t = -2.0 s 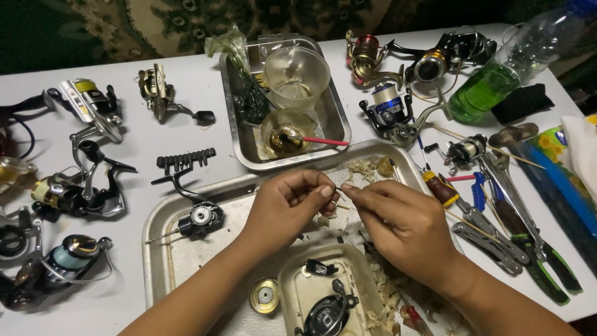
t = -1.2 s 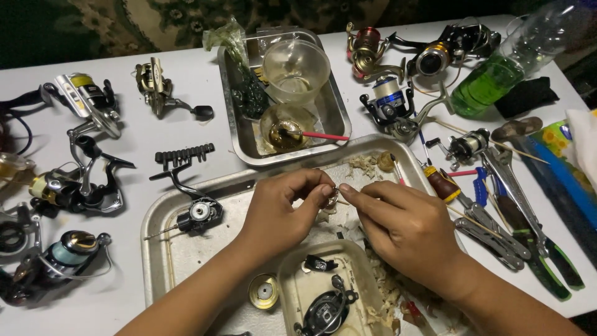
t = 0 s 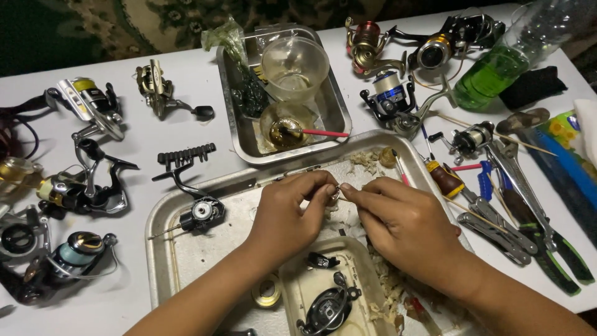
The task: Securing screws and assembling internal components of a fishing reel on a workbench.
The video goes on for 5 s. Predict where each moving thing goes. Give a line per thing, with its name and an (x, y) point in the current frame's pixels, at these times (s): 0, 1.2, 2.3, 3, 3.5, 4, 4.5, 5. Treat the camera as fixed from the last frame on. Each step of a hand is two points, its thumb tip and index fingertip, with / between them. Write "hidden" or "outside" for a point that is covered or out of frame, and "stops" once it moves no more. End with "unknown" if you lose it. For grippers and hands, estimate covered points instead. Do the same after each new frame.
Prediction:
left hand: (331, 189)/(335, 191) (327, 191)/(333, 189) (332, 185)/(339, 188) (337, 189)/(342, 196) (334, 193)/(337, 188) (334, 190)/(339, 207) (330, 182)/(333, 183) (327, 181)/(330, 182)
right hand: (364, 204)/(343, 188) (359, 203)/(341, 191) (358, 199)/(349, 191) (361, 200)/(349, 192) (364, 202)/(345, 193) (361, 202)/(346, 196) (365, 196)/(350, 182) (405, 219)/(399, 202)

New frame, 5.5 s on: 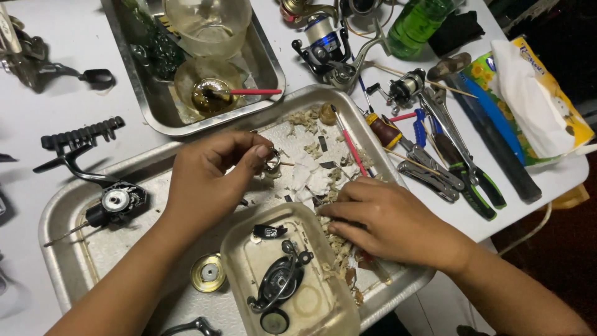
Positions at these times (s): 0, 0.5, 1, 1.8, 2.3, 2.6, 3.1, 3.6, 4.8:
crumpled dirty tissue scrap: (328, 207) (353, 185) (287, 164) (296, 160) (295, 170) (305, 164) (304, 171) (301, 173) hidden
tiny metal screw: (272, 149) (287, 164) (283, 165) (289, 163) (291, 171) (297, 171) (295, 170) (293, 170) hidden
left hand: (266, 150)/(273, 154) (278, 161)/(283, 161) (280, 165)/(288, 165) (278, 162)/(288, 164) (289, 172)/(295, 176) (290, 174)/(301, 175) (287, 171)/(299, 177) (289, 173)/(290, 178) (8, 133)/(9, 115)
right hand: (331, 228)/(319, 213) (360, 176)/(357, 170) (286, 173)/(284, 173) (300, 167)/(302, 166) (292, 189)/(302, 180) (314, 169)/(314, 171) (306, 178)/(309, 174) (303, 177)/(299, 167) (206, 229)/(209, 219)

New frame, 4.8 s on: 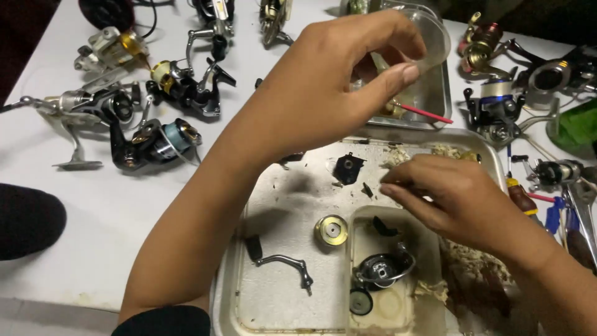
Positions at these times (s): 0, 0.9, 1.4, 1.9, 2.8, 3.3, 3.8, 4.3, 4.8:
crumpled dirty tissue scrap: hidden (357, 187) (480, 238) (475, 244) (467, 245) (463, 245) (462, 245) (456, 243) (454, 243)
left hand: (413, 73)/(415, 63) (356, 86)/(357, 90) (301, 164)/(298, 166) (359, 175)/(361, 169) (456, 161)/(451, 171) (436, 177)/(432, 183) (294, 186)/(289, 185) (272, 191)/(264, 192) (290, 170)/(294, 173)
right hand: (384, 196)/(388, 190) (361, 192)/(362, 189) (490, 240)/(485, 245) (485, 246)/(478, 245) (480, 259)/(460, 241) (475, 257)/(458, 242) (471, 256)/(462, 244) (467, 255)/(459, 244) (465, 257)/(458, 242)

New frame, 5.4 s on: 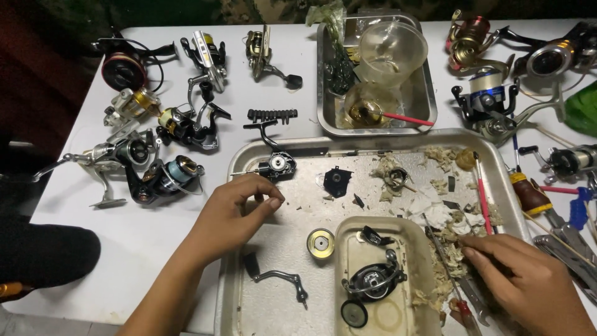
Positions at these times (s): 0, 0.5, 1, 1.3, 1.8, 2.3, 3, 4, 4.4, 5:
crumpled dirty tissue scrap: (456, 246) (462, 240) (505, 214) (506, 200) (542, 203) (518, 230) (491, 234) hidden hidden hidden
left hand: (277, 200)/(280, 203) (292, 206)/(292, 191) (500, 232)/(512, 196) (502, 203)/(514, 207) (539, 213)/(548, 202) (508, 227)/(498, 222) (315, 158)/(289, 184) (288, 168)/(304, 139) (264, 169)/(282, 134) (288, 176)/(280, 125)
right hand: (468, 258)/(461, 245) (475, 254)/(466, 240) (511, 220)/(520, 221) (512, 219)/(516, 200) (531, 212)/(550, 189) (518, 239)/(525, 228) (495, 245)/(491, 230) (456, 197)/(448, 186) (434, 193)/(432, 187) (436, 202)/(433, 192)

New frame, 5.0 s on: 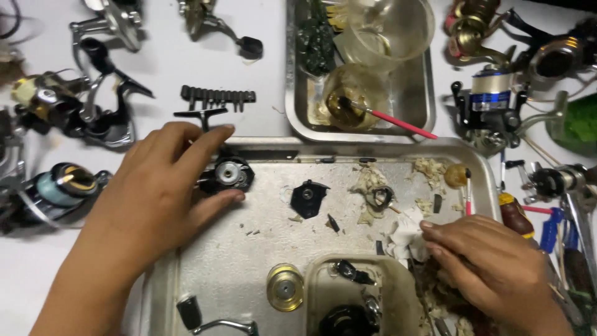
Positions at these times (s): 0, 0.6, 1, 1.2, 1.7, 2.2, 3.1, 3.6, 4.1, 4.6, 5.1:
black fishing reel body: (227, 175) (236, 173) (232, 173) (228, 178) (227, 174) (231, 180) (269, 205) (316, 269) (304, 255) (240, 182) (240, 180)
round silver drive gear: (229, 173) (229, 173) (229, 173) (226, 175) (226, 172) (226, 184) (349, 190) (411, 260) (427, 249) (424, 230) (425, 252)
left hand: (241, 203)/(228, 127) (240, 209)/(240, 137) (232, 204)/(226, 130) (232, 206)/(226, 129) (224, 200)/(223, 132) (225, 212)/(221, 138) (255, 234)/(255, 163) (313, 311)/(337, 224) (305, 292)/(321, 216) (250, 218)/(242, 143) (249, 219)/(245, 143)
right hand: (431, 248)/(428, 235) (329, 247)/(319, 222) (253, 179)/(248, 171) (244, 179)/(239, 167) (241, 172)/(238, 168) (241, 181)/(231, 178) (366, 190)/(356, 177) (428, 268)/(414, 248) (439, 256)/(426, 243) (435, 236)/(428, 227) (433, 263)/(438, 251)

